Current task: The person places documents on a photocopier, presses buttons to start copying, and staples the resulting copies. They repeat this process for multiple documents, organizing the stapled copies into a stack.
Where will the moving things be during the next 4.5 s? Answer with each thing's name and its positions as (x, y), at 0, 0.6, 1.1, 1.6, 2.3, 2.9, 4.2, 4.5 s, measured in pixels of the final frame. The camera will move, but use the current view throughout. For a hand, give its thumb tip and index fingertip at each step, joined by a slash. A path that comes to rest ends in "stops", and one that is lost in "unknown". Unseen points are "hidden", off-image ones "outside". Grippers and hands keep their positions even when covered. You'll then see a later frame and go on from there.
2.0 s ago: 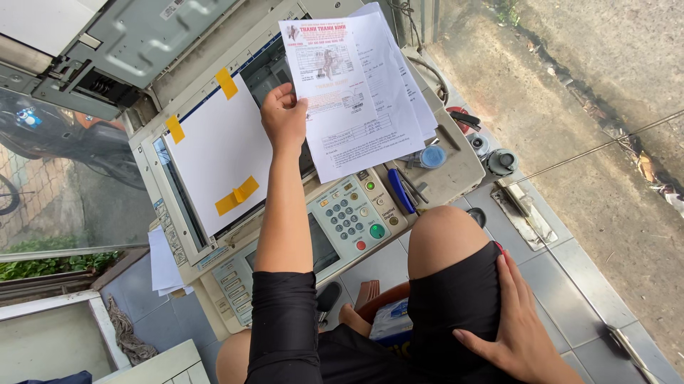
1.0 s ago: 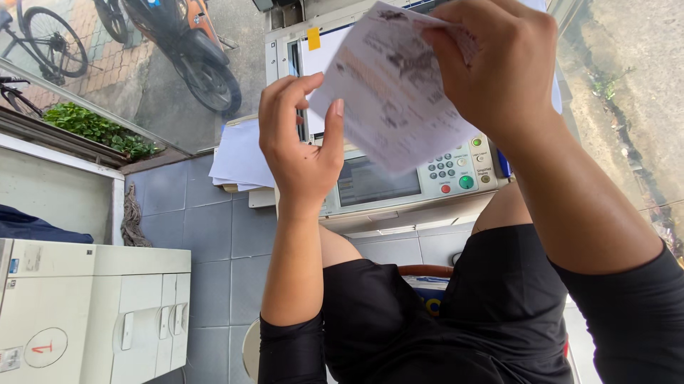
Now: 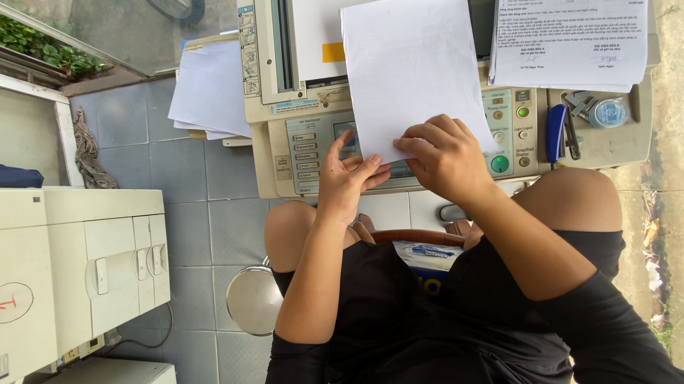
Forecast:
white printed document sheets: (415, 75) (416, 81) (416, 85) (418, 89) (418, 91) stops
left hand: (377, 155)/(358, 134) (378, 159)/(382, 151) (377, 159)/(372, 142) (376, 158)/(371, 143) (377, 157)/(372, 139) (373, 157)/(368, 137) (378, 156)/(369, 132) (374, 157)/(366, 138)
right hand: (408, 154)/(398, 141) (395, 163)/(395, 159) (383, 161)/(389, 154) (378, 161)/(397, 153) (380, 163)/(399, 154) (381, 159)/(383, 152) (384, 161)/(396, 151) (386, 162)/(387, 152)

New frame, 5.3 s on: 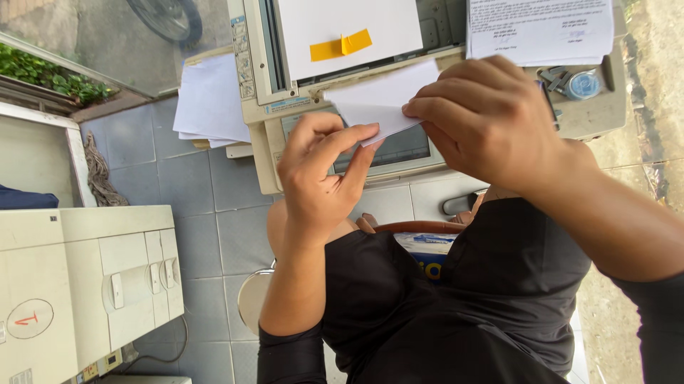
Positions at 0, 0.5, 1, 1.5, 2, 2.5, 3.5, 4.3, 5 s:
small red-printed receipt: hidden hidden (496, 341) (532, 324) (430, 221) (441, 211) (420, 230) (389, 218) (436, 220)
white printed document sheets: (385, 101) (431, 201) (554, 382) (583, 350) (482, 193) (481, 180) (428, 195) (375, 207) (408, 168)
blue stapler: (547, 101) (547, 101) (547, 101) (547, 101) (536, 101) (540, 86) (449, 280) (442, 329) (438, 345)
left hand: (378, 138)/(370, 126) (393, 200)/(393, 197) (426, 294)/(417, 297) (411, 261)/(405, 263) (383, 211)/(382, 207) (392, 224)/(389, 215) (381, 261)/(371, 241) (385, 280)/(368, 276) (380, 294)/(362, 287)
right hand: (417, 113)/(417, 110) (475, 212)/(464, 180) (446, 290)/(436, 284) (442, 284)/(433, 269) (523, 101)/(556, 75) (532, 84)/(557, 63) (428, 264)/(435, 223) (413, 300)/(423, 272) (407, 306)/(427, 290)

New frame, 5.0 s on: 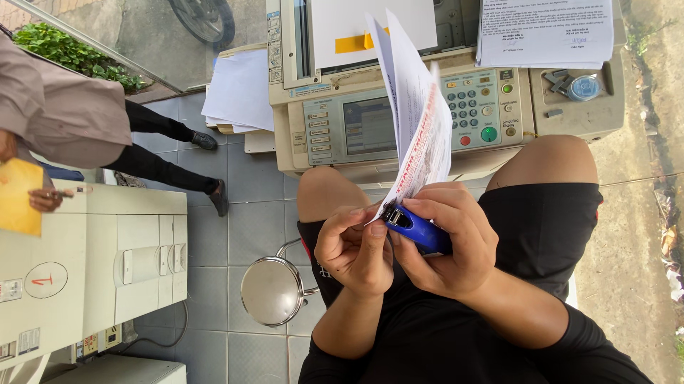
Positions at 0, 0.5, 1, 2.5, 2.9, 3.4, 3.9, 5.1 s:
small red-printed receipt: (427, 149) (399, 156) (394, 154) (391, 175) (377, 161) (427, 165) (461, 167) (430, 199)
white printed document sheets: (406, 101) (398, 111) (361, 119) (429, 174) (405, 205) (427, 115) (492, 111) (415, 229)
blue stapler: (417, 229) (412, 222) (417, 219) (501, 158) (548, 82) (534, 97) stops
left hand: (375, 223)/(360, 212) (374, 222)/(363, 218) (378, 215)/(373, 200) (351, 181)/(346, 163) (350, 145)/(340, 129) (395, 153)/(393, 131) (427, 180)/(415, 151) (421, 154)/(411, 111)
right hand: (397, 223)/(414, 197) (391, 227)/(406, 191) (401, 215)/(413, 189) (489, 163)/(504, 140) (541, 94)/(563, 68) (526, 62)/(533, 53) (451, 177)/(459, 159) (466, 151)/(483, 146)

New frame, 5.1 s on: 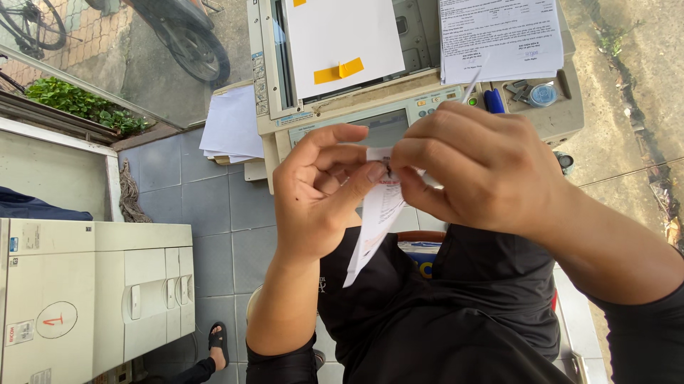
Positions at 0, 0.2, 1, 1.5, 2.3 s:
small red-printed receipt: (383, 208) (388, 188) (384, 119) (417, 42) outside
white printed document sheets: (369, 235) (448, 168) (440, 145) (495, 27) outside
left hand: (373, 169)/(360, 133) (328, 167)/(319, 146) (311, 71)/(303, 56) (368, 12)/(358, 8) outside
right hand: (407, 163)/(417, 157) (576, 116)/(585, 115) (451, 141)/(440, 128) (527, 29)/(538, 28) (481, 6)/outside

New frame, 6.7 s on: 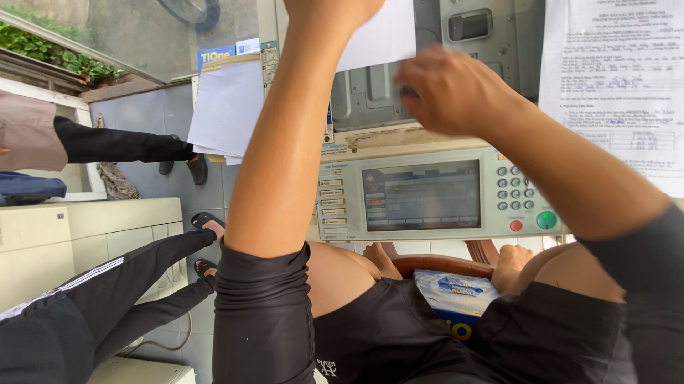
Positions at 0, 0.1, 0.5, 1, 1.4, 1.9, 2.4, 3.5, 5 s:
white cover sheet with yellow tape: hidden (398, 37) (399, 49) (398, 50) (402, 45) (402, 39) (398, 39) (409, 7) outside
right hand: (414, 99)/(407, 81) (445, 155)/(451, 137) (548, 233)/(577, 227) (548, 236)/(579, 233) (548, 232)/(572, 229) (548, 206)/(574, 222) (553, 201)/(578, 221) (530, 180)/(549, 171) (487, 30)/(503, 13)

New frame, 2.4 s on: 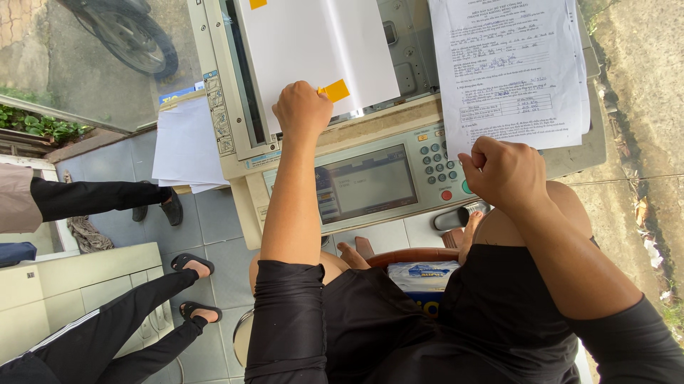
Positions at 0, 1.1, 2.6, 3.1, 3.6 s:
small red-printed receipt: hidden hidden (334, 43) (483, 4) (456, 6)
white cover sheet with yellow tape: (318, 48) (317, 20) (293, 2) (317, 22) (321, 26)
left hand: (319, 97)/(315, 100) (307, 63)/(299, 67) outside (303, 70)/(297, 80) (307, 75)/(299, 83)
right hand: (463, 157)/(484, 169) (435, 140)/(449, 131) (388, 31)/(398, 17) outside (565, 47)/(601, 28)

